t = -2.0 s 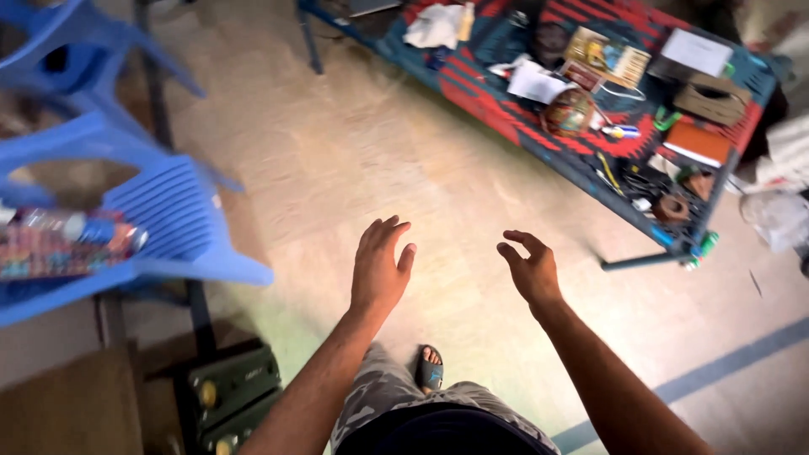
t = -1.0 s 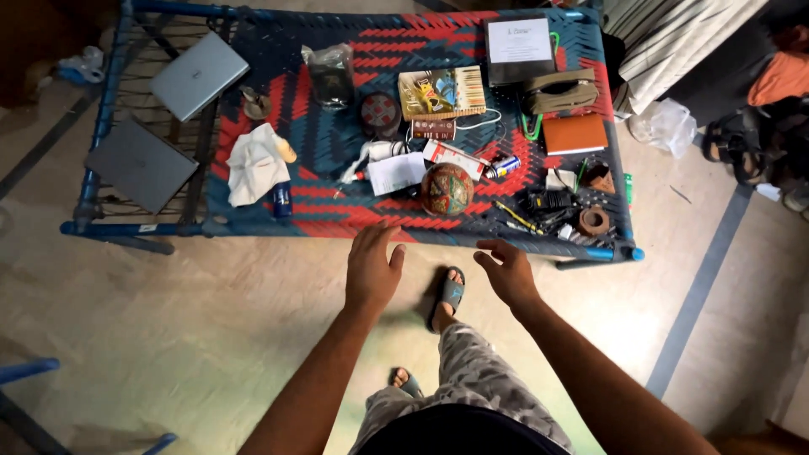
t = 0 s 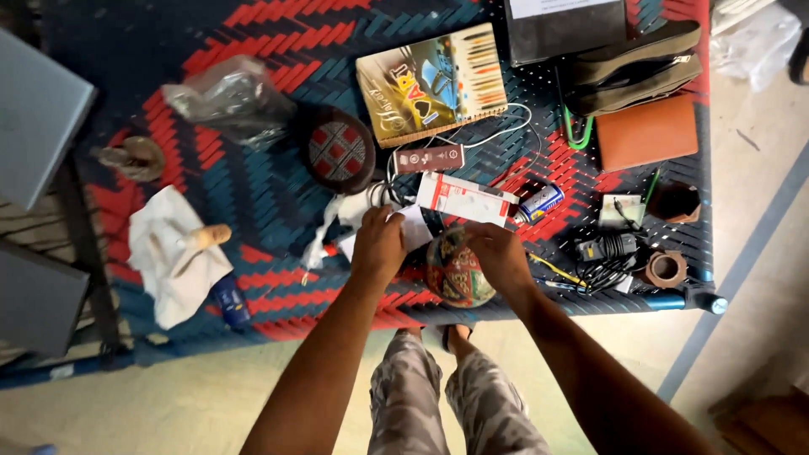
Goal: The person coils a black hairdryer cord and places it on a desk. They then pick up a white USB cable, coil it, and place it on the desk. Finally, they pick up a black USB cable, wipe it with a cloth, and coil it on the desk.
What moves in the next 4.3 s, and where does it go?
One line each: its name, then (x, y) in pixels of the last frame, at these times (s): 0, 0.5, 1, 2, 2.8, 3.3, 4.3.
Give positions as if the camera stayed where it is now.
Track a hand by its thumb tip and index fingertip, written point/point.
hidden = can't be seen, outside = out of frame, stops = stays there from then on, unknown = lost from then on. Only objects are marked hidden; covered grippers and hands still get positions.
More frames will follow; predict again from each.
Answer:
black cable with blue connectors: (384, 197) (439, 216) (401, 190) (321, 437) outside outside outside
left hand: (400, 233)/(403, 218) (426, 217)/(427, 206) (397, 210)/(387, 218) outside outside outside outside
right hand: (468, 244)/(465, 230) (502, 259)/(493, 247) (457, 225)/(450, 215) (370, 400)/(373, 401) outside outside outside

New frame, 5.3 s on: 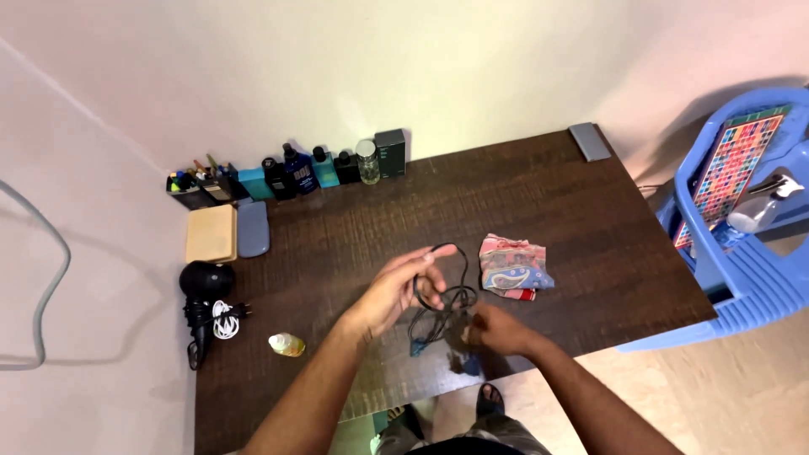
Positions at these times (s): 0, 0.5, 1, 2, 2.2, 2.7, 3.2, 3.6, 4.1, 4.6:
black cable with blue connectors: (442, 307) (458, 271) (451, 301) (423, 296) (435, 293) (444, 298) (458, 254) (462, 261) (460, 256) (462, 249)
pink and blue patterned cloth: (513, 267) (513, 267) (513, 267) (501, 263) (500, 270) (542, 268) (501, 188) (517, 199) (518, 209) (524, 182)
left hand: (432, 255)/(447, 249) (415, 269)/(418, 271) (370, 290)/(373, 303) (407, 272)/(400, 282) (415, 237)/(414, 236) (420, 236)/(412, 231) (489, 195)/(493, 182) (501, 179)/(505, 168) (500, 170)/(508, 155) (510, 166)/(487, 120)
right hand: (469, 338)/(469, 325) (545, 230)/(532, 230) (632, 209)/(604, 210) (500, 284)/(504, 250) (503, 273)/(508, 267) (553, 256)/(540, 271) (492, 180)/(491, 184) (533, 182)/(509, 194) (542, 179)/(503, 196) (523, 171)/(512, 166)

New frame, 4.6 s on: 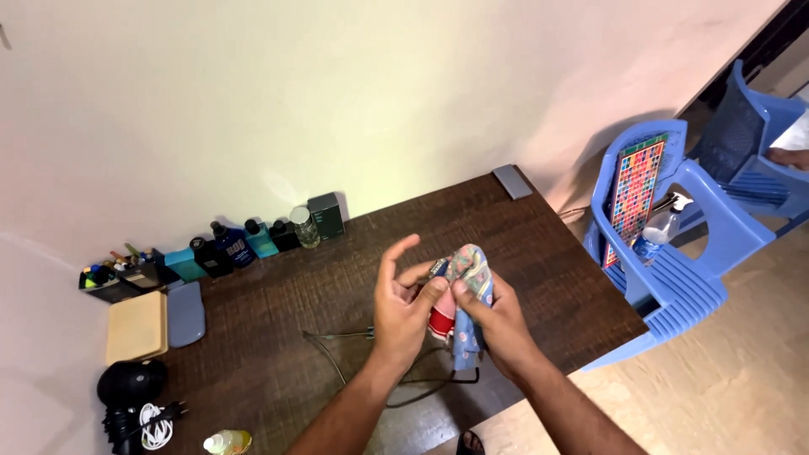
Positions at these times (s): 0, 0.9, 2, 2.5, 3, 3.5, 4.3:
black cable with blue connectors: (411, 385) (445, 368) (459, 347) (366, 361) (471, 355) (455, 333) (468, 285)
pink and blue patterned cloth: (463, 297) (492, 304) (524, 343) (514, 334) (555, 339) (497, 350) (550, 351)
left hand: (446, 287)/(416, 239) (462, 296)/(466, 276) (468, 255)/(468, 237) (488, 273)/(487, 256) (474, 246)/(461, 219) (454, 234)/(456, 220) (421, 230)/(417, 249)
right hand: (459, 288)/(448, 279) (490, 280)/(475, 268) (502, 305)/(488, 313) (495, 309)/(493, 311) (540, 309)/(521, 299) (470, 350)/(470, 323) (522, 353)/(519, 347)

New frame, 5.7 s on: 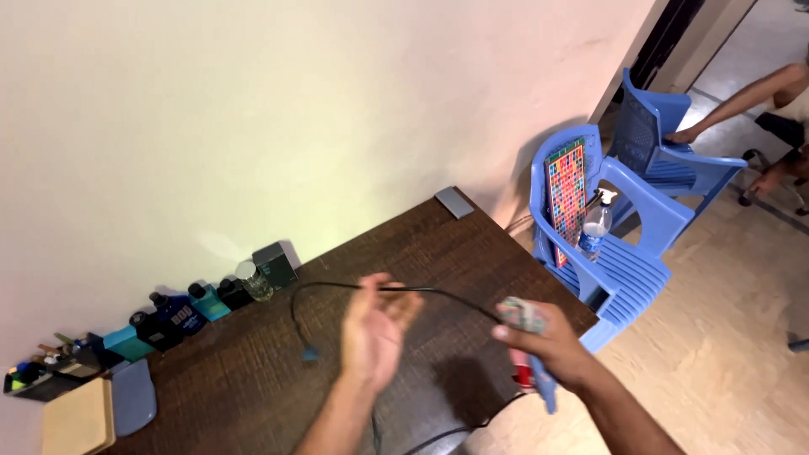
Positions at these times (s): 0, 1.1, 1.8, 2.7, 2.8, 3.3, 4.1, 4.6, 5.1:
black cable with blue connectors: (423, 291) (391, 312) (422, 309) (400, 320) (391, 316) (403, 342) (373, 359) stops
pink and blue patterned cloth: (527, 344) (498, 343) (555, 346) (500, 353) (499, 364) (498, 371) (509, 373) (503, 372) (510, 351)
left hand: (367, 286)/(383, 277) (446, 317)/(457, 312) (303, 272)/(308, 269) (440, 317)/(418, 285) (431, 313)/(405, 279) (430, 326)/(441, 335) (471, 341)/(472, 364) (449, 321)/(455, 336) (441, 307)/(451, 315)
right hand: (500, 335)/(507, 333) (473, 348)/(471, 338) (523, 349)/(533, 344) (478, 359)/(474, 346) (479, 370)/(472, 349) (472, 346)/(481, 360) (474, 342)/(483, 363) (499, 350)/(490, 341) (501, 333)/(496, 326)

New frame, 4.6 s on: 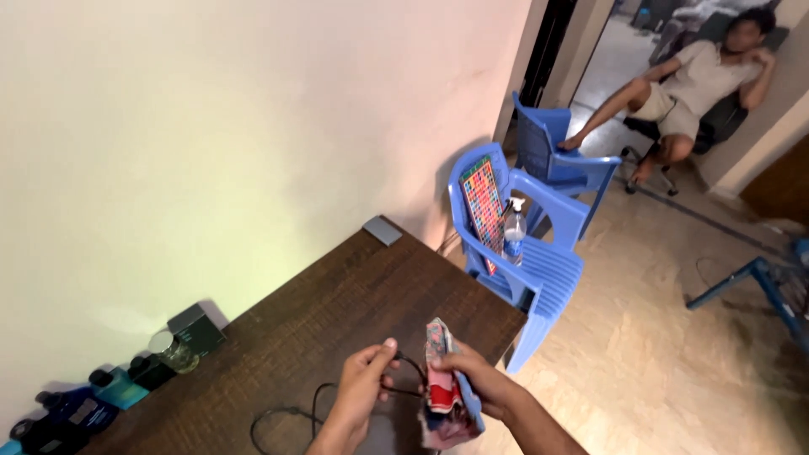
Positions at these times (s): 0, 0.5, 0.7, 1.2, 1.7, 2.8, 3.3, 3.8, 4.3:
pink and blue patterned cloth: (446, 385) (452, 362) (464, 340) (440, 362) (440, 345) (447, 352) (442, 338) (438, 346) (435, 343)
left hand: (388, 345)/(398, 359) (378, 334)/(390, 339) (391, 358)/(403, 368) (376, 342)/(386, 347) (434, 387)/(439, 390) (410, 364)/(419, 372) (400, 351)/(407, 371) (399, 365)/(405, 387) (381, 347)/(395, 340)
right hand: (439, 365)/(431, 357) (440, 347)/(436, 340) (455, 328)/(456, 325) (474, 319)/(426, 328) (416, 334)/(431, 347) (429, 341)/(434, 346) (479, 307)/(448, 298) (417, 346)/(421, 323) (453, 305)/(420, 309)

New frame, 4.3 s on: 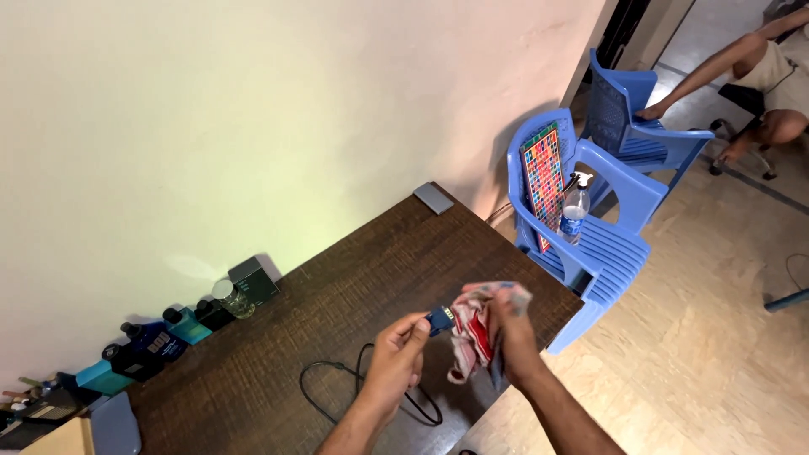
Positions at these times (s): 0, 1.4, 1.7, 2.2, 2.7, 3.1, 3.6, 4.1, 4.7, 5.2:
black cable with blue connectors: (354, 377) (349, 377) (348, 376) (339, 372) (332, 378) (386, 359) (387, 361) (423, 325) (436, 358) (393, 309)
pink and blue patterned cloth: (480, 327) (459, 339) (461, 334) (463, 315) (445, 347) (444, 361) (485, 350) (484, 319) (453, 324) (510, 298)
left hand: (424, 325)/(439, 319) (429, 324)/(438, 305) (434, 332)/(437, 316) (424, 320)/(417, 302) (404, 318)/(402, 311) (333, 308)/(327, 298) (328, 313)/(321, 307) (397, 328)/(387, 319) (396, 333)/(393, 309) (258, 333)/(258, 327)
right hand: (505, 291)/(467, 291) (454, 319)/(452, 310) (457, 313)/(455, 299) (470, 297)/(448, 280) (420, 342)/(421, 347) (416, 342)/(415, 349) (461, 359)/(460, 350) (460, 339)/(462, 325) (428, 329)/(433, 327) (483, 298)/(487, 299)

